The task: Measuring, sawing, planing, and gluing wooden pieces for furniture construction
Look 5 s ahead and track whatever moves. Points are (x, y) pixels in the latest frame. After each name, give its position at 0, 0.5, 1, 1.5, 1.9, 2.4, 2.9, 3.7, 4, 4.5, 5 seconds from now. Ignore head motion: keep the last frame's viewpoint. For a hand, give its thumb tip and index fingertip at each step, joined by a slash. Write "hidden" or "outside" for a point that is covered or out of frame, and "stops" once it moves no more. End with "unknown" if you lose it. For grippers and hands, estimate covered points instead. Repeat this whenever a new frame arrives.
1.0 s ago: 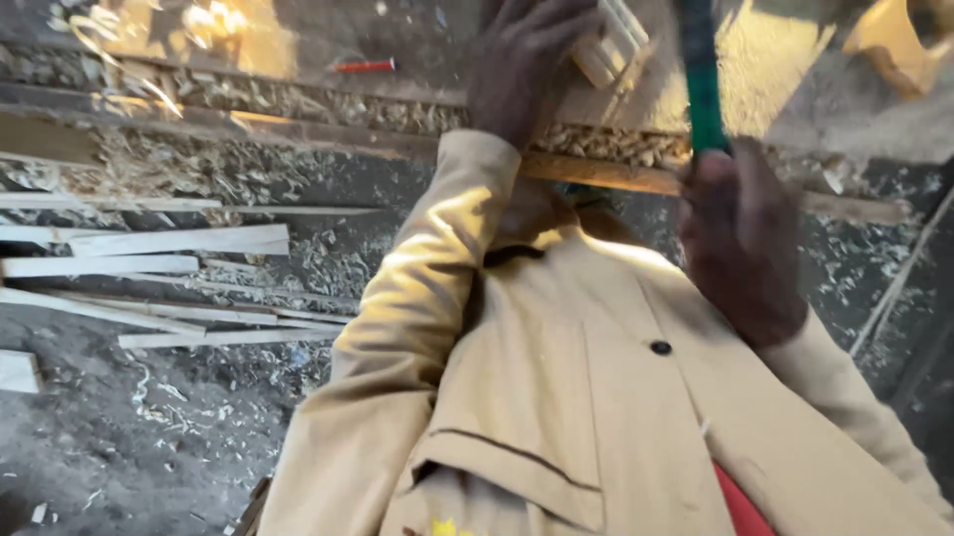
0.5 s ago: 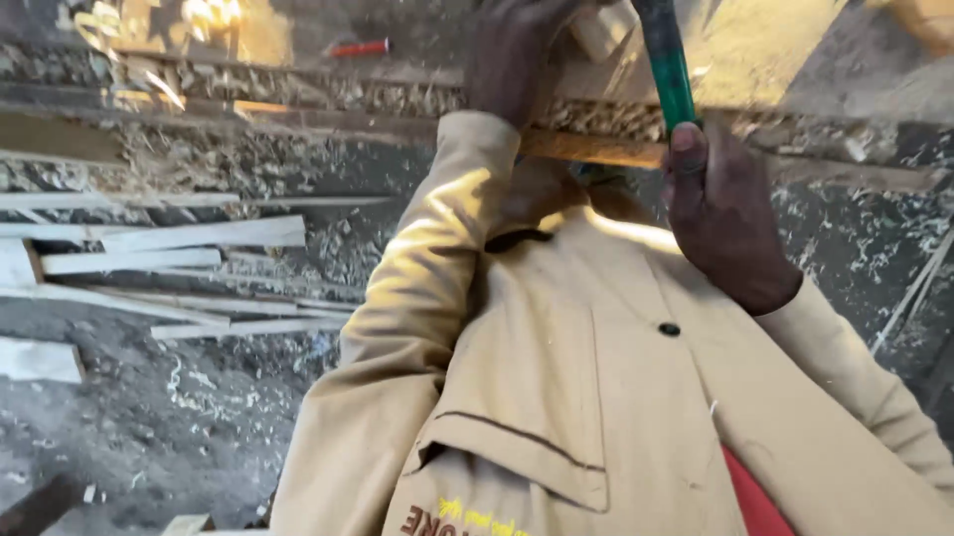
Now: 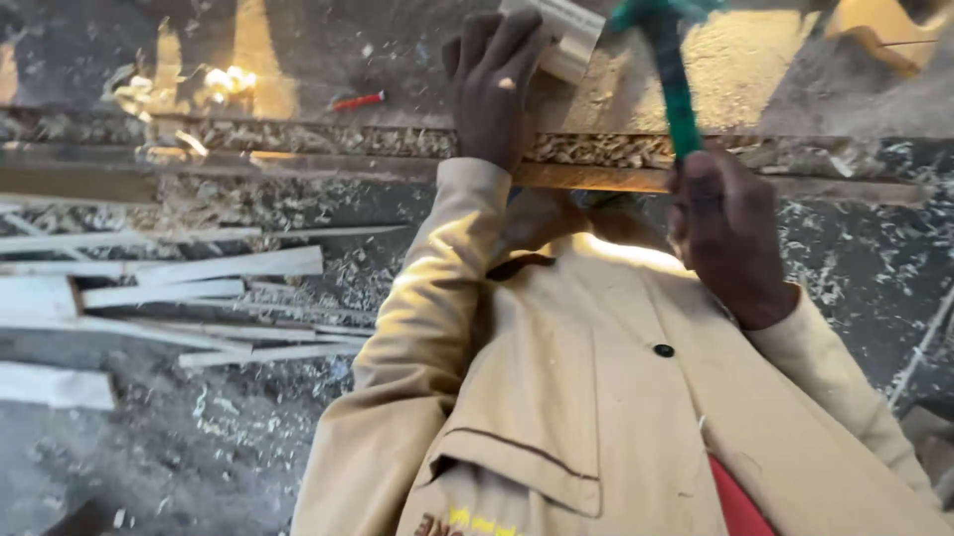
green claw hammer: (674, 89) (758, 91) (836, 84) (787, 96) (808, 65) (799, 61) (717, 50) (631, 6) (632, 6) (601, 25) (618, 35)
small layered wooden block: (560, 33) (560, 57) (560, 57) (560, 57) (560, 57) (560, 57) (557, 43) (558, 58) stops
left hand: (546, 73)/(553, 44) outside outside outside outside outside outside (546, 33)/(558, 11) (547, 7)/(548, 13) (534, 4)/(544, 15) (539, 12)/(540, 21)
right hand: (688, 158)/(674, 196) (754, 156)/(738, 201) (813, 156)/(791, 205) (763, 166)/(754, 186) (780, 143)/(770, 207) (751, 136)/(750, 191) (711, 139)/(717, 201) (654, 107)/(645, 152) (656, 103)/(643, 149) (639, 114)/(638, 153) (635, 124)/(639, 148)

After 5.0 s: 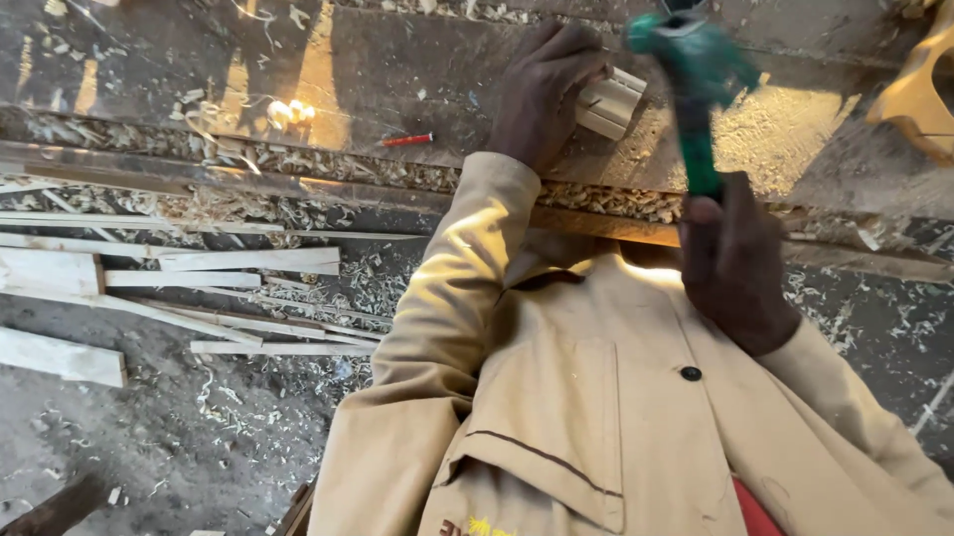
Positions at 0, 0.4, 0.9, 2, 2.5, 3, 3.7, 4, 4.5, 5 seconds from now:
green claw hammer: (692, 119) (680, 96) (728, 91) (564, 132) stops
small layered wooden block: (607, 103) (609, 102) (604, 102) (492, 110) (404, 75) (361, 56) (373, 5) (409, 7) outside outside
wooden glue spreader stick: hidden hidden hidden outside outside outside outside outside outside (528, 42)
left hand: (603, 67)/(602, 76) (610, 70)/(610, 75) (581, 90)/(617, 46) (468, 132)/(411, 90) (298, 70)/(337, 29) (243, 47)/outside outside outside outside outside
right hand: (691, 193)/(688, 209) (704, 185)/(708, 212) (732, 165)/(746, 176) outside outside outside outside outside outside (634, 35)/outside

